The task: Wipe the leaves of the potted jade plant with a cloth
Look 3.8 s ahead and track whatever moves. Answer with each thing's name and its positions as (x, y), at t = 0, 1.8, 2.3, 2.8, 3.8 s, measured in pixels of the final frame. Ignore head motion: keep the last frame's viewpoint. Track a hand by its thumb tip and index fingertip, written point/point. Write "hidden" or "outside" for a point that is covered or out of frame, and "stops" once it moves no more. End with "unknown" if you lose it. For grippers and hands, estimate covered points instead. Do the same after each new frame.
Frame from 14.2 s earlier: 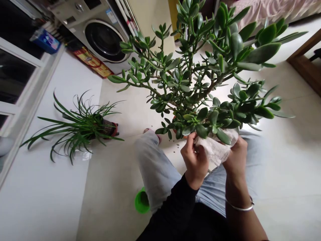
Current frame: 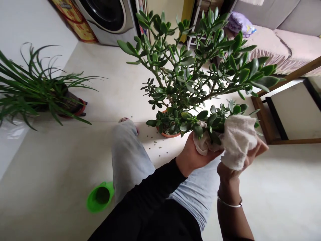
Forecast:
off-white cloth: (232, 139) (248, 157) (217, 172) (218, 150) (214, 153)
left hand: (219, 139)/(216, 130) (218, 144)/(237, 151) (187, 163)/(186, 160) (197, 138)/(206, 136) (200, 134)/(194, 141)

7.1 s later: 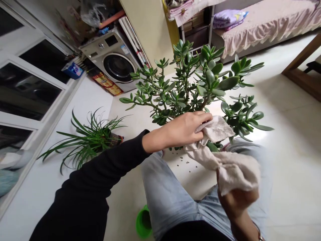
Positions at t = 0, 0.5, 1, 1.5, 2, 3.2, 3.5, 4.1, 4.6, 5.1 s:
off-white cloth: (223, 159) (228, 148) (216, 140) (223, 152) (222, 159) (224, 178) (222, 172) (217, 171) (215, 167) (215, 167)
left hand: (200, 131)/(210, 129) (200, 131)/(204, 130) (192, 127)/(202, 123) (195, 128)/(200, 130) (185, 139)/(187, 140) (214, 157)/(225, 154) (207, 154)/(214, 146) (198, 145)/(208, 152) (197, 141)/(205, 160) (198, 143)/(205, 161)

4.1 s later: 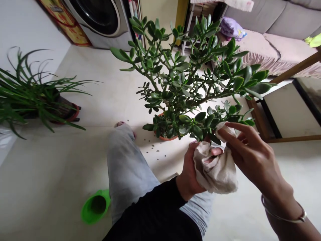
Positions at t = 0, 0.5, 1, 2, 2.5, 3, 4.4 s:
off-white cloth: (217, 167) (216, 164) (216, 164) (215, 162) (215, 161) (219, 153) (211, 157)
left hand: (201, 140)/(208, 149) (201, 136)/(204, 156) (203, 138)/(205, 157) (209, 132)/(213, 153) (210, 132)/(213, 151) (207, 133)/(213, 138) unknown
right hand: (229, 143)/(216, 132) (230, 140)/(213, 130) (228, 142)/(215, 129) (216, 129)/(221, 135) (214, 130)/(219, 137) (238, 128)/(243, 135) (208, 122)/(208, 127)

